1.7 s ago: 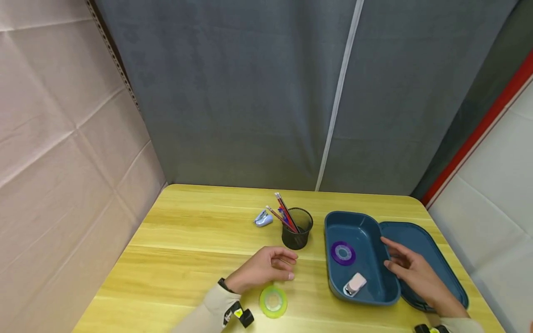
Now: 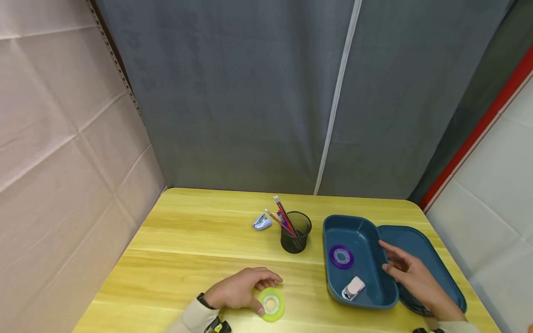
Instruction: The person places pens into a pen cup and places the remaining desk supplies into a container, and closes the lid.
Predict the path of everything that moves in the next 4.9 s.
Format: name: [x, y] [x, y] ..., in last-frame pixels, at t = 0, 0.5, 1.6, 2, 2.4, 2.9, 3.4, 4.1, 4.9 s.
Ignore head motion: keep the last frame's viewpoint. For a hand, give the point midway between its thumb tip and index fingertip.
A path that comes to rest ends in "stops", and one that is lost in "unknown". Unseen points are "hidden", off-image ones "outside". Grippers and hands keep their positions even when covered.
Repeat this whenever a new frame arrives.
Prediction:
green tape roll: [271, 304] [271, 298] [277, 283] [280, 279] [282, 273] [287, 260] [302, 251] [328, 249] [345, 253]
left hand: [274, 301] [274, 299] [274, 279] [277, 274] [279, 268] [283, 256] [297, 246] [323, 244] [349, 249]

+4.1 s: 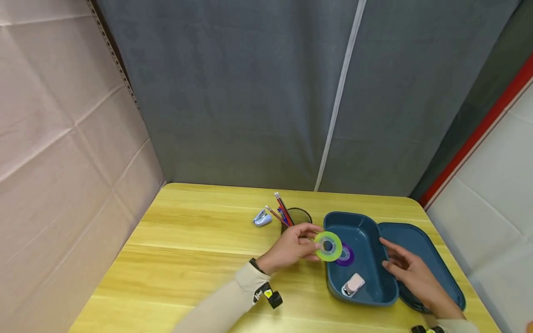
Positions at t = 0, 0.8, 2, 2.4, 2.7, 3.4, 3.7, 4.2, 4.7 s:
green tape roll: [328, 246] [345, 250] [348, 261] stops
left hand: [324, 241] [349, 247] [352, 249] [348, 246] [341, 245] [307, 237] [290, 230] [262, 220] [252, 213]

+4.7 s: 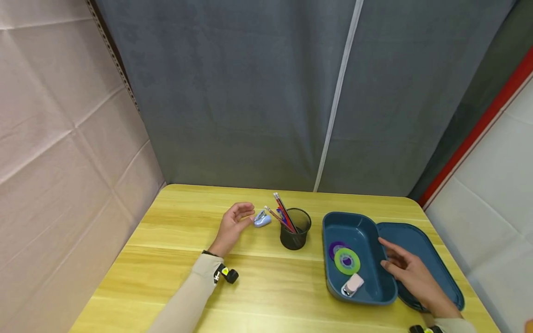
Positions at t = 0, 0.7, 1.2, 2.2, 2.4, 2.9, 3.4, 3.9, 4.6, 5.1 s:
light blue mini stapler: [261, 220] [261, 220] [263, 218] [262, 219] [260, 220] [259, 222] [256, 222] [264, 224] [297, 234] [320, 236]
left hand: [252, 213] [259, 212] [262, 219] [259, 219] [259, 220] [257, 223] [252, 225] [261, 228] [296, 237] [319, 239]

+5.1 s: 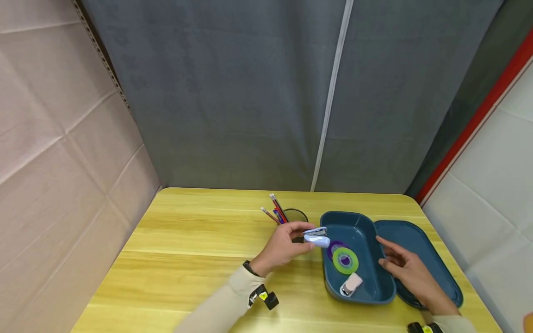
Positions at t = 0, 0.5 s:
light blue mini stapler: [316, 238] [332, 237]
left hand: [316, 239] [333, 238]

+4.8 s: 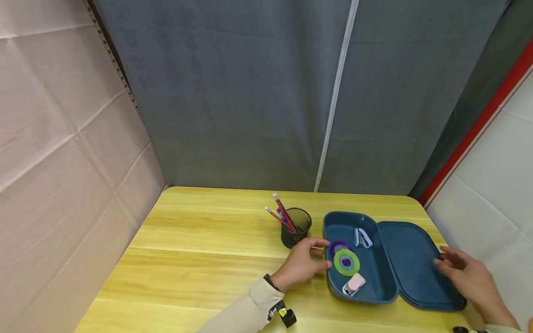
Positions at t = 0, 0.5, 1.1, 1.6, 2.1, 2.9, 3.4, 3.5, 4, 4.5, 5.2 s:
teal container lid: [418, 265] [418, 265] [418, 265] [419, 265] [423, 266] [424, 262] [425, 260] [426, 259] [427, 251] [426, 249] [416, 248]
left hand: [332, 257] [333, 260] [332, 260] [333, 260] [333, 260] [333, 260] [332, 260] [333, 260] [333, 262] [332, 256] [343, 240]
right hand: [442, 254] [447, 259] [458, 273] [456, 275] [460, 269] unknown

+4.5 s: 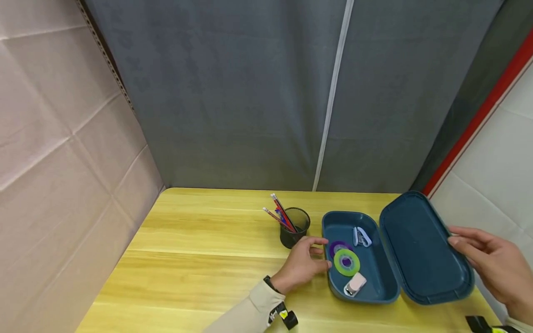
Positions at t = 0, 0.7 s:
left hand: [332, 256] [342, 239]
right hand: [451, 236] [434, 233]

